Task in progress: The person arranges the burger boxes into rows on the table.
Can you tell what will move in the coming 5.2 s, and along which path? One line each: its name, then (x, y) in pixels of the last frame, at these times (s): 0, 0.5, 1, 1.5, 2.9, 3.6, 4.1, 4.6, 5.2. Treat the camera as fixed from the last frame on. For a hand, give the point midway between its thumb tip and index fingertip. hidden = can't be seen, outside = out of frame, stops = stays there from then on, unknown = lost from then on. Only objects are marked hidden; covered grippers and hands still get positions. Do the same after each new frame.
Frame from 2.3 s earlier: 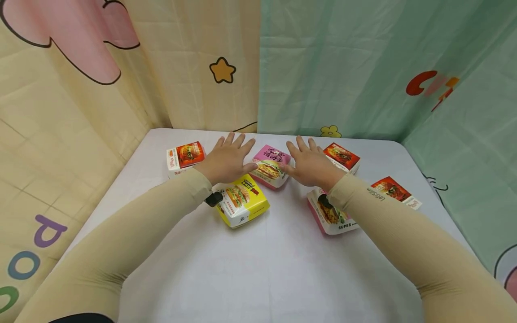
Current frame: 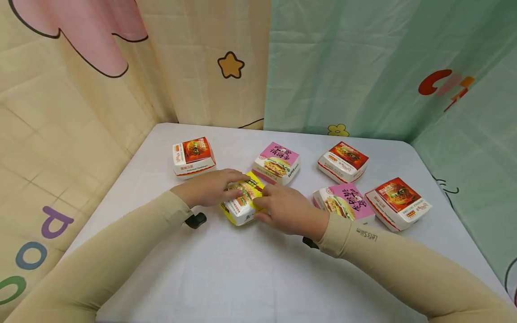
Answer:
yellow burger box: (245, 198) (238, 198) (230, 197) (223, 197) (216, 199) stops
left hand: (244, 189) (235, 188) (226, 188) (217, 188) (207, 194) (207, 192) (202, 180) (190, 157) (191, 149)
right hand: (252, 214) (246, 211) (239, 206) (233, 201) (227, 198) (227, 197) (231, 188) (237, 172) (233, 160)

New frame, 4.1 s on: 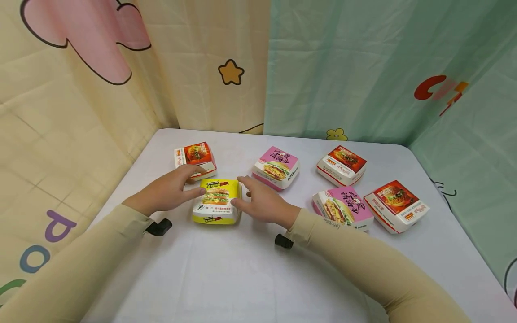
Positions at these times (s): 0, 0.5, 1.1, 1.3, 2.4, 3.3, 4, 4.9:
red and white burger box: (195, 160) (195, 160) (195, 160) (195, 160) (205, 160) (217, 158) (222, 158) (224, 159)
left hand: (203, 183) (191, 160) (193, 153) (190, 152) (195, 154) (206, 156) (213, 159) (213, 158)
right hand: (231, 191) (237, 175) (234, 164) (232, 161) unknown

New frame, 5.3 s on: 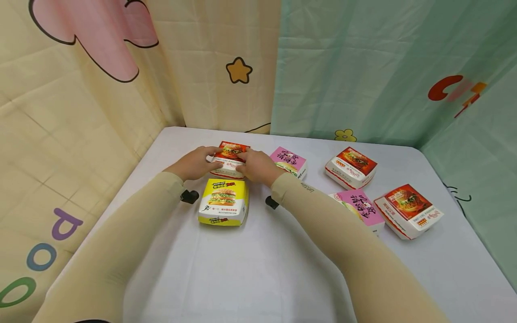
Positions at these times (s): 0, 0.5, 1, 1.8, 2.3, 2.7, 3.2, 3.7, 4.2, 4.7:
left hand: (220, 158) (220, 158) (221, 159) (223, 158) (223, 157) (223, 157) (222, 156) (220, 154) (219, 150) (228, 148)

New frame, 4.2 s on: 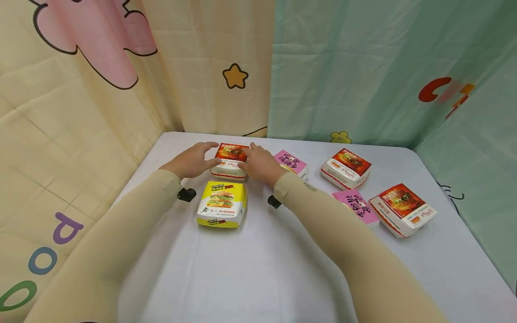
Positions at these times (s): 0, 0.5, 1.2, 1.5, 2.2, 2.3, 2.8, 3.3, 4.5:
left hand: (217, 153) (226, 151) (249, 151) (257, 152) (273, 157) (274, 158) (279, 163) (278, 167) (275, 168)
right hand: (238, 157) (245, 152) (263, 151) (272, 152) (286, 161) (287, 163) (290, 171) (289, 174) (291, 169)

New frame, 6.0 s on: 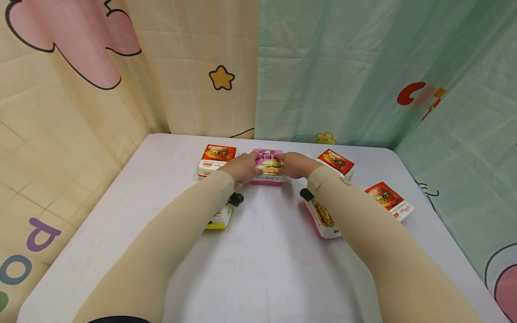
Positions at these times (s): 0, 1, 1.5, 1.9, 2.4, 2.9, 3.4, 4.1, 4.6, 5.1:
pink burger box: (328, 217) (328, 217) (328, 217) (328, 217) (328, 217) (328, 217) (328, 217) (338, 213) stops
left hand: (259, 164) (259, 164) (260, 162) (270, 163) (290, 176) (305, 191) (319, 201) (326, 206) stops
right hand: (275, 164) (274, 164) (275, 163) (285, 160) (301, 162) (322, 175) (337, 195) (337, 206) stops

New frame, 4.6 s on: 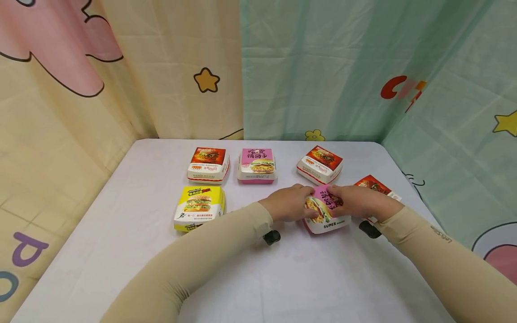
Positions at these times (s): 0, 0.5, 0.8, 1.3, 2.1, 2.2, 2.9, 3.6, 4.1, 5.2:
pink burger box: (325, 209) (325, 209) (325, 209) (324, 210) (315, 210) (313, 210) (299, 209) (288, 209) (280, 208) (271, 207)
left hand: (316, 203) (315, 204) (315, 203) (313, 204) (303, 206) (302, 207) (289, 208) (276, 210) (268, 213) (261, 205)
right hand: (326, 202) (326, 202) (326, 203) (324, 202) (314, 202) (312, 202) (299, 200) (286, 200) (281, 199) (277, 197)

